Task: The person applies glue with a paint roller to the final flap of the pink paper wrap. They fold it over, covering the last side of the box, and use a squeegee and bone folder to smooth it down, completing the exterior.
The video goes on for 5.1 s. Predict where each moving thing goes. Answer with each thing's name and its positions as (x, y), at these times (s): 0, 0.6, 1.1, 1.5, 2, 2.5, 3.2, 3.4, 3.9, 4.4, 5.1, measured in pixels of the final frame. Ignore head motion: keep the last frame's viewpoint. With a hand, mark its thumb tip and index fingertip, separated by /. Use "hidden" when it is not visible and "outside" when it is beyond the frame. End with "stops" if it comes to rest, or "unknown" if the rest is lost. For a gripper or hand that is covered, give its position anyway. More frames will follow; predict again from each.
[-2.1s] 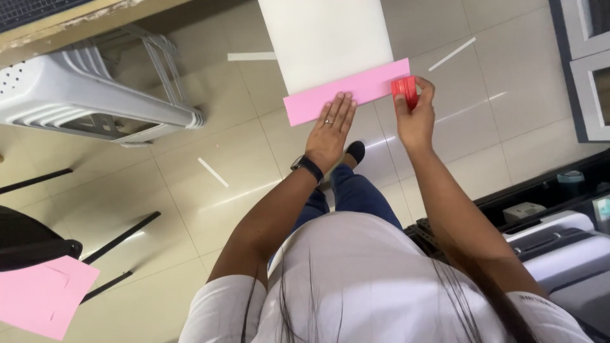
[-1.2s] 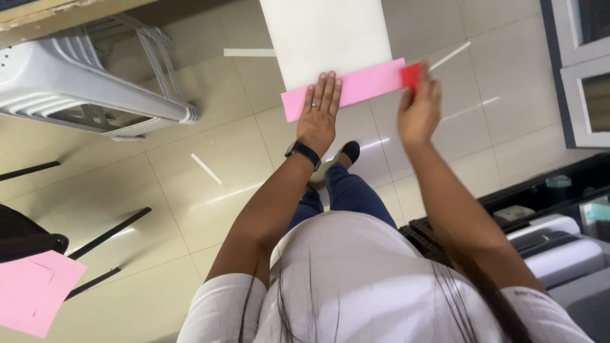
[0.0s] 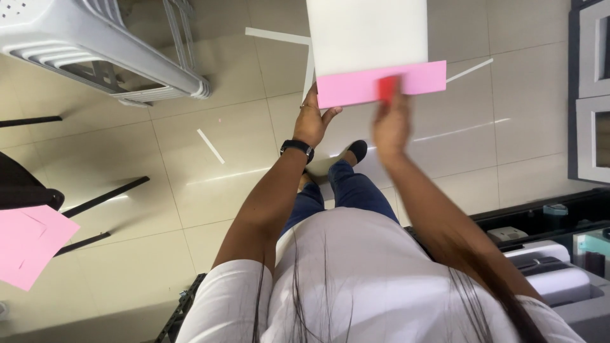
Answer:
red plastic squeegee: (388, 89) (341, 88) (321, 94) (316, 96) (323, 99) (323, 96) (323, 95) (323, 102) (319, 109) (320, 96) (339, 97)
left hand: (340, 108)/(316, 81) (341, 106)/(320, 77) (339, 108)/(323, 82) (338, 111)/(327, 86) (334, 111)/(322, 85) (321, 109)/(321, 92) (326, 125)/(316, 93) (328, 113)/(319, 92) (329, 113)/(322, 93) (333, 114)/(323, 94) (340, 111)/(325, 90)
right hand: (383, 104)/(398, 79) (340, 105)/(352, 74) (332, 100)/(315, 86) (328, 100)/(310, 89) (337, 98)/(318, 90) (335, 97)/(317, 85) (334, 95)/(317, 84) (336, 104)/(318, 92) (333, 113)/(315, 102) (335, 99)/(315, 88) (359, 97)/(337, 86)

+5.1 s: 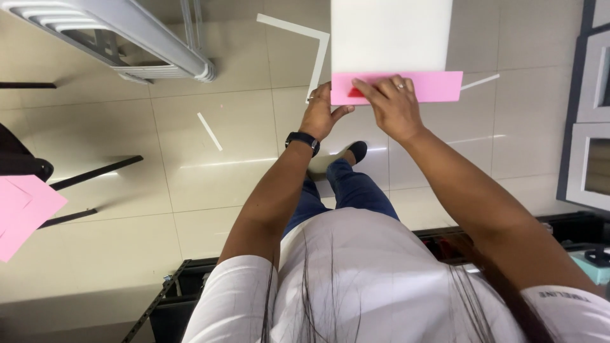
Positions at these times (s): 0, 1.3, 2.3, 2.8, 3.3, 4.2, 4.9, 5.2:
pink paper-wrapped box: (397, 87) (397, 88) (394, 87) (390, 85) (392, 84) (379, 87) (379, 84) (394, 83)
red plastic squeegee: (356, 92) (337, 84) (420, 85) (435, 81) (451, 86) (367, 84) (478, 85) (449, 89)
left hand: (353, 107)/(340, 84) (354, 106)/(337, 84) (350, 107)/(336, 90) (348, 107)/(333, 86) (348, 106)/(331, 85) (334, 108)/(320, 87) (334, 107)/(323, 83) (391, 113)/(389, 83)
right hand: (376, 94)/(356, 80) (348, 89)/(331, 72) (414, 100)/(424, 89) (429, 96)/(440, 84) (441, 103)/(470, 78) (369, 106)/(372, 87) (470, 98)/(495, 69) (457, 98)/(455, 77)

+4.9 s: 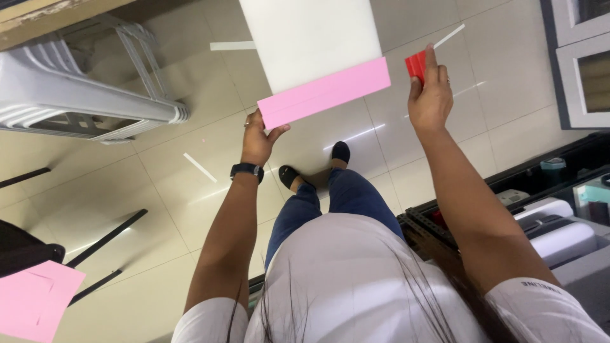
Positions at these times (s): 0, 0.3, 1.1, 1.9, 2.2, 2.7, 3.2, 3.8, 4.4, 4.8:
red plastic squeegee: (417, 68) (389, 80) (382, 75) (368, 77) (343, 88) (315, 98) (380, 78) (320, 94) (415, 77) (404, 72)
left hand: (287, 127)/(272, 107) (339, 120)/(325, 95) (347, 104)/(345, 91) (342, 105)/(334, 91) (340, 107)/(325, 86) (332, 104)/(300, 89) (331, 109)/(327, 94) (308, 115)/(297, 78) (306, 118)/(300, 82) (304, 116)/(308, 94)
right hand: (414, 82)/(427, 50) (400, 86)/(390, 68) (395, 74)/(376, 68) (380, 75)/(361, 66) (357, 85)/(336, 78) (326, 100)/(302, 89) (381, 95)/(391, 66) (325, 111)/(324, 97) (415, 92)/(430, 65) (411, 85)/(417, 58)

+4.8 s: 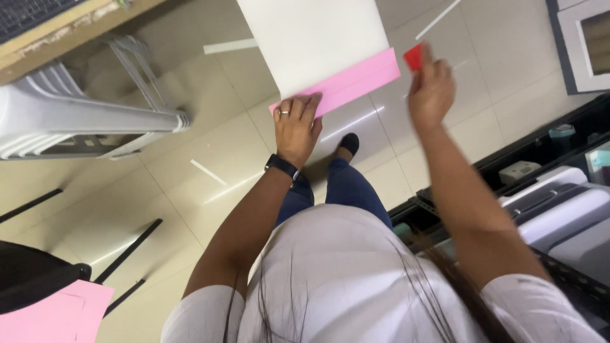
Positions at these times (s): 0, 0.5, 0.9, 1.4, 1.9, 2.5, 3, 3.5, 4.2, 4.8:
pink paper-wrapped box: (336, 91) (336, 94) (338, 91) (338, 92) (342, 89) (336, 93) (336, 92) (340, 91) (352, 86) (347, 88)
red plastic squeegee: (415, 58) (391, 56) (389, 60) (380, 65) (401, 50) (371, 77) (431, 64) (417, 65) (400, 73) (409, 64)
left hand: (316, 117)/(319, 94) (386, 86)/(385, 71) (390, 81)/(384, 70) (389, 80)/(380, 57) (373, 88)/(359, 69) (306, 127)/(284, 111) (302, 127)/(286, 109) (308, 126)/(289, 108) (320, 121)/(296, 106) (315, 123)/(294, 105)
right hand: (422, 70)/(428, 44) (406, 56)/(394, 42) (408, 53)/(392, 48) (395, 60)/(380, 55) (408, 60)/(409, 31) (378, 92)/(375, 73) (431, 78)/(447, 52) (417, 81)/(433, 53) (392, 90)/(408, 67) (412, 80)/(422, 55)

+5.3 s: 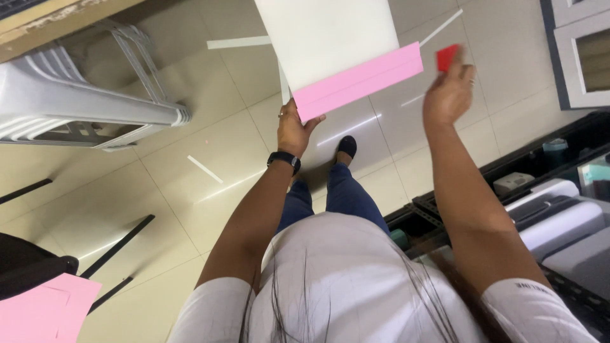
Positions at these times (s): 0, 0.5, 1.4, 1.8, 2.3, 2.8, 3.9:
pink paper-wrapped box: (358, 82) (361, 80) (366, 127) (290, 86) (350, 124) (379, 93) (387, 66)
red plastic squeegee: (447, 59) (307, 102) (328, 26) stops
left hand: (323, 117)/(302, 96) (316, 121)/(302, 98) (284, 188)/(279, 143) (226, 178)/(247, 141) (340, 146)/(342, 127) (391, 71)/(348, 97) (394, 33)/(360, 92)
right hand: (447, 76)/(466, 46) (311, 121)/(313, 99) (498, 143)/(503, 132) (370, 110)/(362, 93) (369, 115)/(355, 113) (398, 78)/(387, 76) outside

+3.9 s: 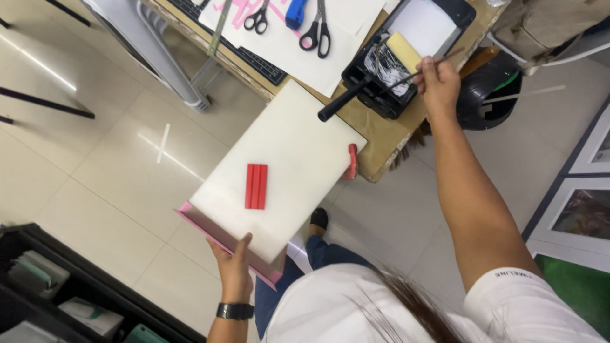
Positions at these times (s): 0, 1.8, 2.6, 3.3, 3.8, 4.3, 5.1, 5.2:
pink paper-wrapped box: (229, 244) (226, 248) (225, 250) (225, 246) (218, 254) stops
thin dark paintbrush: (425, 70) (393, 98) (229, 262) (337, 250) (423, 82) (368, 163) (272, 304) (276, 309)
left hand: (247, 234)/(206, 234) (218, 252)/(208, 240) (214, 251)/(215, 238) (219, 250)/(219, 238) (214, 257)/(213, 243) (216, 256)/(219, 245) stops
right hand: (427, 57)/(420, 67) (399, 89)/(385, 90) (213, 261)/(221, 261) (315, 237)/(309, 244) (413, 73)/(412, 81) (400, 115)/(393, 113) (255, 302)/(258, 298) (260, 306)/(263, 303)

